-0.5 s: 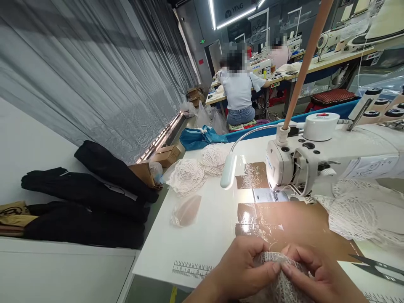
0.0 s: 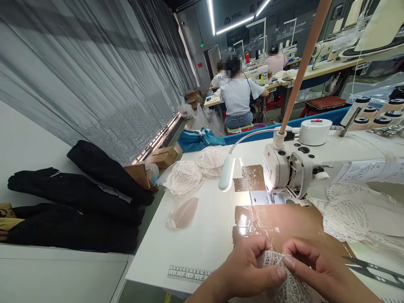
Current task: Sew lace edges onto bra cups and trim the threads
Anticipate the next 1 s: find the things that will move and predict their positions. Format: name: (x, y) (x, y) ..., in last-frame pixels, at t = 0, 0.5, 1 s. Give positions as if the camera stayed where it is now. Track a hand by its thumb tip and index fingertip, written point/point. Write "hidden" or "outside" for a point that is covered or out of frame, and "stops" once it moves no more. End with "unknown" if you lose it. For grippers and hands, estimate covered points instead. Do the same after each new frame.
white lace bra cup: (281, 278) (264, 252) (255, 210)
left hand: (289, 279)/(271, 266) (256, 227)/(251, 233) (277, 226)/(277, 230)
right hand: (280, 253)/(294, 272) (290, 230)/(283, 234) (285, 219)/(277, 224)

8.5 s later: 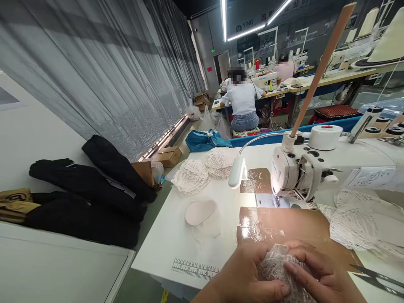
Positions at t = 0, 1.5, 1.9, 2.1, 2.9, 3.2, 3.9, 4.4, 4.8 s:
white lace bra cup: (281, 274) (256, 200) (262, 210) (263, 212) (260, 197) (259, 197) (272, 252) (270, 240) (280, 242)
left hand: (292, 294)/(292, 277) (257, 208)/(258, 215) (283, 227)/(280, 231) (279, 221)/(283, 220) (276, 207)/(277, 205) (271, 206)/(274, 199) (268, 234)/(267, 230) (248, 203)/(246, 204) (282, 234)/(286, 226)
right hand: (286, 261)/(289, 275) (305, 225)/(298, 227) (293, 229)/(281, 228) (301, 230)/(279, 220) (302, 224)/(277, 208) (298, 223)/(276, 210) (292, 232)/(286, 239) (295, 234)/(288, 241) (300, 228)/(282, 218)

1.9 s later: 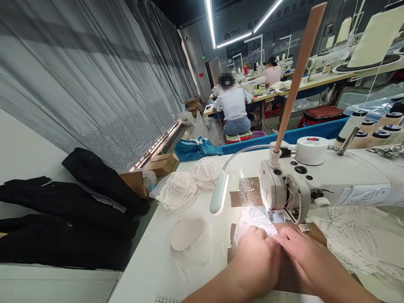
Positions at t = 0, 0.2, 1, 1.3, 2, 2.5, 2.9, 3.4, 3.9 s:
white lace bra cup: (254, 227) (256, 230) (252, 212) (251, 212) (267, 282) (263, 268) (276, 267) (263, 256) (263, 241)
left hand: (277, 250)/(275, 254) (273, 242)/(277, 240) (269, 225)/(270, 221) (263, 223)/(266, 214) (261, 261)/(260, 255) (237, 223)/(236, 225) (276, 259)/(280, 247) (265, 241)/(272, 221) (265, 248)/(267, 242)
right hand: (289, 249)/(276, 248) (297, 250)/(273, 237) (298, 242)/(270, 223) (293, 241)/(270, 226) (288, 254)/(282, 262) (291, 256)/(284, 264) (296, 247)/(276, 236) (291, 237)/(273, 228) (297, 240)/(284, 237)

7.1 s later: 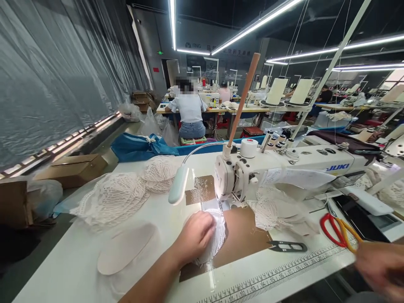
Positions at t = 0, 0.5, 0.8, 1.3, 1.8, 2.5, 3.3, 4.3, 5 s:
white lace bra cup: (211, 236) (211, 237) (211, 237) (212, 235) (211, 230) (213, 229) (213, 229) (203, 210) (204, 209)
left hand: (213, 226)/(211, 233) (213, 229)/(210, 234) (214, 229)/(210, 234) (214, 229)/(213, 233) (219, 242)/(225, 237) (222, 244)/(228, 237) (216, 241)/(223, 225) (214, 223)/(222, 215) (211, 218)/(210, 213)

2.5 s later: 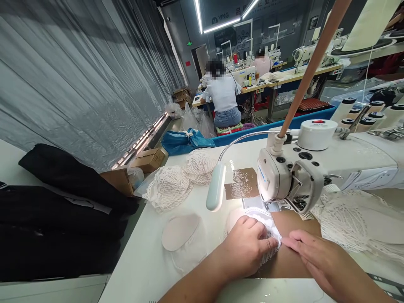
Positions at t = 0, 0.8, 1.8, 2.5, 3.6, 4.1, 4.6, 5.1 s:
white lace bra cup: (258, 229) (258, 229) (245, 205) (245, 204) (258, 239) (259, 235) (254, 225) (251, 214)
left hand: (271, 249)/(278, 243) (263, 243)/(270, 227) (259, 222)/(268, 214) (255, 217)/(253, 210) (264, 232)/(267, 224) (262, 234)/(269, 216) (262, 228)/(271, 215) (266, 223)/(269, 214)
right hand: (303, 252)/(280, 246) (307, 254)/(281, 245) (290, 230)/(266, 215) (285, 224)/(268, 215) (284, 238)/(273, 241) (286, 227)/(267, 216) (286, 226)/(268, 214) (285, 228)/(267, 217)

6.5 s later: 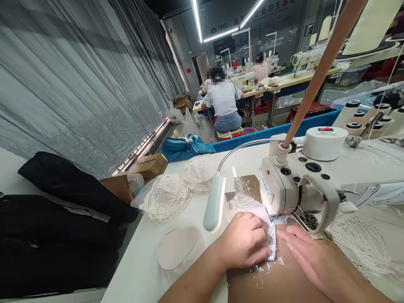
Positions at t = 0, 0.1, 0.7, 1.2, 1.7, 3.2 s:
left hand: (273, 256)/(265, 242) (274, 257)/(264, 244) (265, 247)/(275, 237) (264, 249)/(275, 235) (264, 242)/(269, 231) (271, 243)/(272, 238)
right hand: (295, 245)/(276, 232) (295, 245)/(275, 233) (295, 246)/(272, 236) (298, 250)/(275, 241) (296, 237)/(275, 225) (299, 244)/(276, 234)

